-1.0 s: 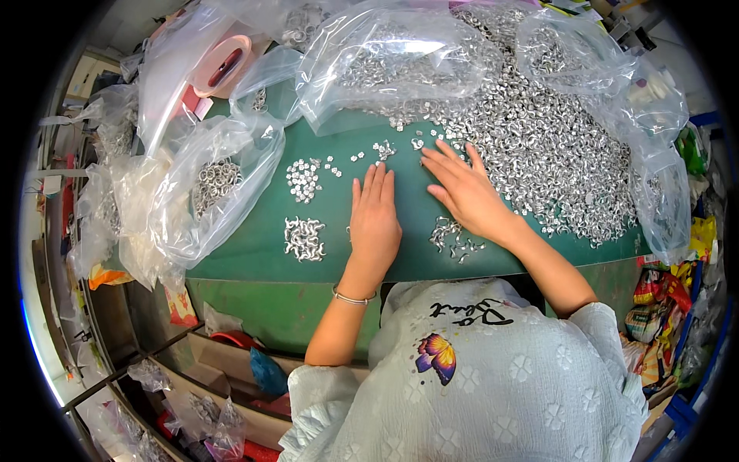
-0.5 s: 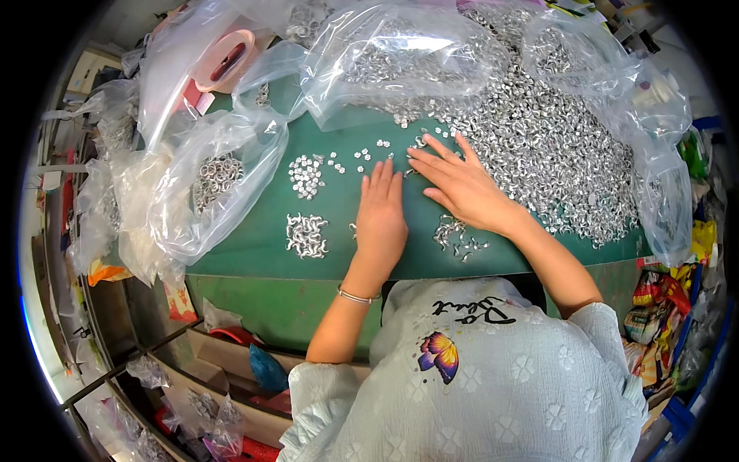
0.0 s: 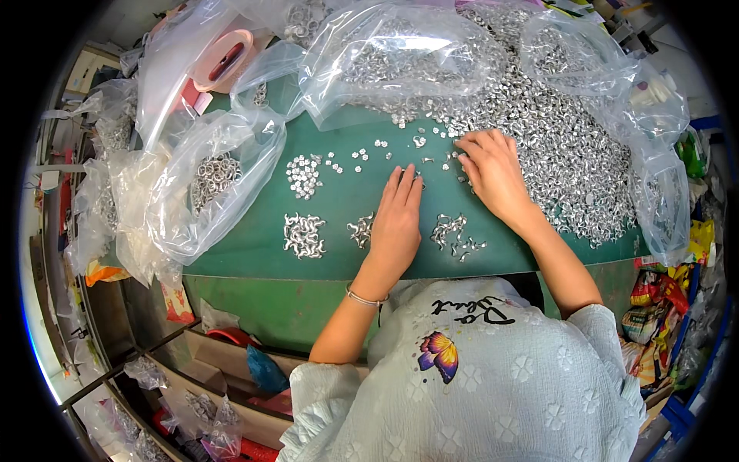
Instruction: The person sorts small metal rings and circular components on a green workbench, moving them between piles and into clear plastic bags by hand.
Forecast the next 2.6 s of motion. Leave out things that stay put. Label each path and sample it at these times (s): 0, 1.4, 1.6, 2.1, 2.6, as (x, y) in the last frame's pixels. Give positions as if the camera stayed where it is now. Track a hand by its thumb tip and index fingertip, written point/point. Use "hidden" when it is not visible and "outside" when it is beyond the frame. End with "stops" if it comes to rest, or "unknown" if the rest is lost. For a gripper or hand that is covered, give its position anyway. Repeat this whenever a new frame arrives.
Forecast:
small bunch of curved silver metal pieces: (417, 177) (373, 222) (372, 221) (362, 230) hidden
small cluster of curved silver metal pieces: hidden (408, 186) (403, 190) (384, 206) hidden
left hand: (403, 208)/(418, 178) (366, 220)/(364, 202) (363, 223)/(363, 204) (358, 250)/(347, 220) (390, 232)/(392, 207)
right hand: (457, 168)/(453, 154) (423, 182)/(411, 171) (422, 191)/(406, 177) (405, 202)/(383, 186) (451, 144)/(444, 123)

